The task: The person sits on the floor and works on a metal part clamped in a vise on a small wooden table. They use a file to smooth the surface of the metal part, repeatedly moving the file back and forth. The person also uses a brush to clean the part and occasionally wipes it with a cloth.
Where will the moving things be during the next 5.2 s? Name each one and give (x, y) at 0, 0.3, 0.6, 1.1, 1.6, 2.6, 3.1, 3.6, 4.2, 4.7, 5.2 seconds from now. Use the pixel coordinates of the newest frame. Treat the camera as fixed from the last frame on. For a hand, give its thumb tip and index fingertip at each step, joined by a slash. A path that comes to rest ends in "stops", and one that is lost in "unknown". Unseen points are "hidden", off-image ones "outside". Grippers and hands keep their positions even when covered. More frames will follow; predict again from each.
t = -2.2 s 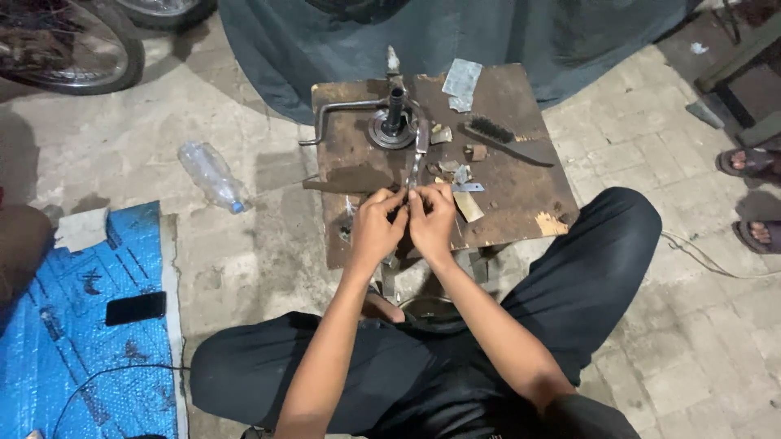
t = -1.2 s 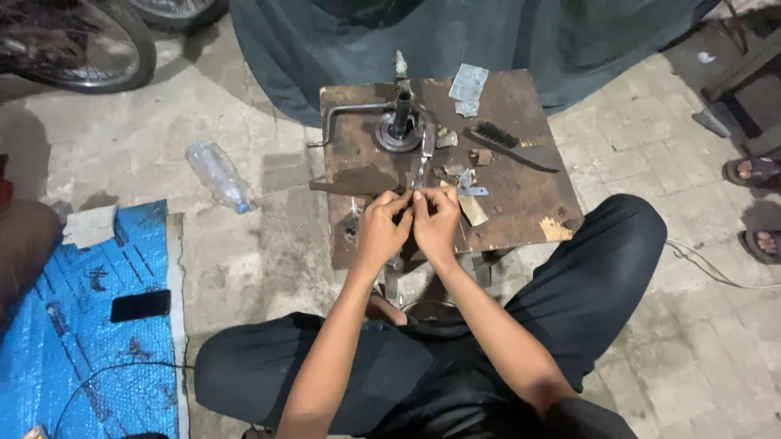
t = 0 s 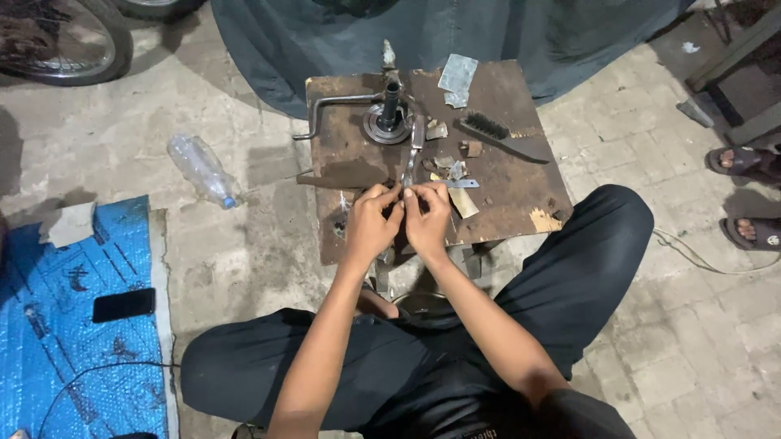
thin metal wire: hidden hidden hidden hidden hidden (439, 198) (455, 204) (459, 199) (458, 211) (460, 212) (464, 208)
left hand: (399, 207)/(400, 187) (399, 205)/(401, 186) (398, 205)/(401, 186) (400, 205)/(403, 187) (400, 205)/(401, 188) (394, 191)/(395, 172) (403, 180)/(406, 160) (405, 176)/(413, 158) (408, 189)/(410, 171) (409, 225)/(410, 169) (410, 220)/(412, 162)
right hand: (407, 191)/(406, 192) (408, 188)/(406, 189) (411, 185)/(406, 185) (409, 186)/(407, 185) (412, 180)/(409, 178) (401, 170)/(400, 168) (409, 174)/(408, 172) (415, 169)/(413, 168) (413, 185)/(411, 182) (416, 182)/(414, 180) (417, 179)/(417, 177)

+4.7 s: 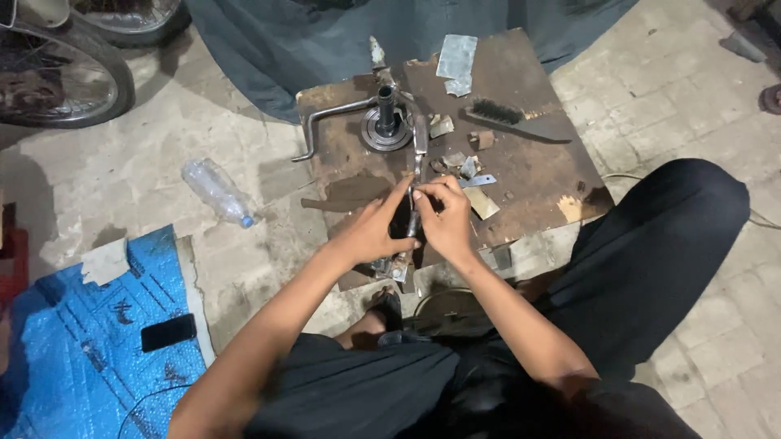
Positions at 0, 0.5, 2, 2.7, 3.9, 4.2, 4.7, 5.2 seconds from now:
left hand: (415, 243)/(409, 180) (415, 239)/(410, 174) (411, 219)/(413, 179) (420, 238)/(417, 191) (415, 226)/(399, 185) (414, 229)/(399, 184) (419, 230)/(402, 184) (420, 232)/(403, 184)
right hand: (417, 194)/(415, 192) (418, 191)/(417, 189) (407, 176)/(406, 178) (411, 202)/(410, 201) (406, 205)/(405, 208) (406, 211)/(407, 212) (409, 209)/(406, 210) (428, 189)/(424, 189)

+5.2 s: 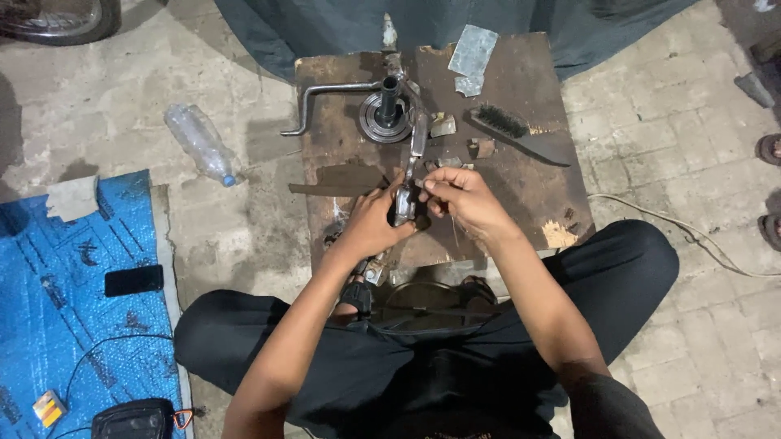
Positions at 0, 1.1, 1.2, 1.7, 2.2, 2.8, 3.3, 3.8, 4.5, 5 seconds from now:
thin metal wire: (450, 217) (446, 200) (446, 199) (457, 199) (449, 202) hidden hidden hidden hidden hidden
right hand: (428, 183)/(424, 183) (406, 208)/(409, 191) (407, 212)/(407, 195) (406, 213)/(408, 197) (408, 201)/(409, 196) stops

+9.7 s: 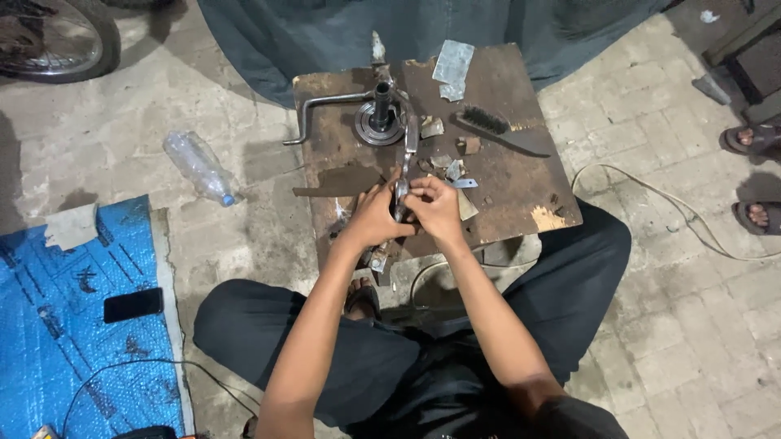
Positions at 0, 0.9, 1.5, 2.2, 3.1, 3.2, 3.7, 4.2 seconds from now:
left hand: (418, 231)/(397, 170) (414, 230)/(397, 169) (411, 215)/(399, 167) (407, 211)/(397, 169) stops
right hand: (405, 195)/(410, 185) (407, 183)/(410, 187) (409, 179)/(411, 187) (405, 177)/(408, 182) (408, 179)/(411, 184) (408, 182)/(411, 185) (409, 183)/(412, 184) (409, 177)/(411, 184)

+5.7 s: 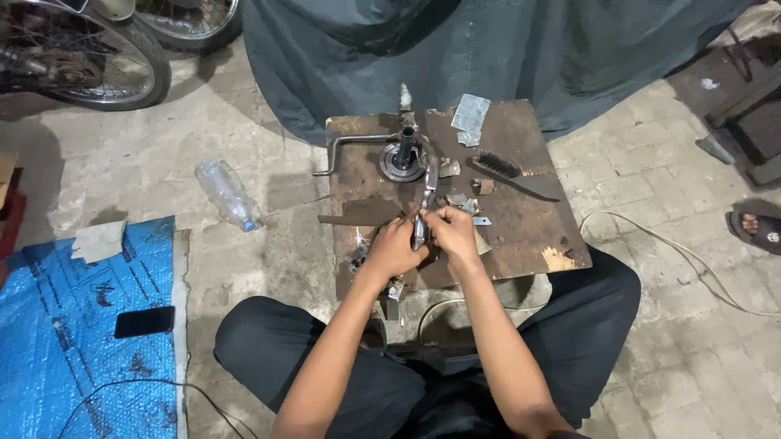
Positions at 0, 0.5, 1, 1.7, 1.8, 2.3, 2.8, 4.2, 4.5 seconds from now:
left hand: (425, 249)/(416, 232) (429, 248)/(415, 214) (429, 247)/(414, 210) (429, 247)/(418, 202) (427, 247)/(417, 203) (431, 249)/(418, 203) (431, 251)/(420, 204) (430, 251)/(418, 213) (434, 249)/(419, 229)

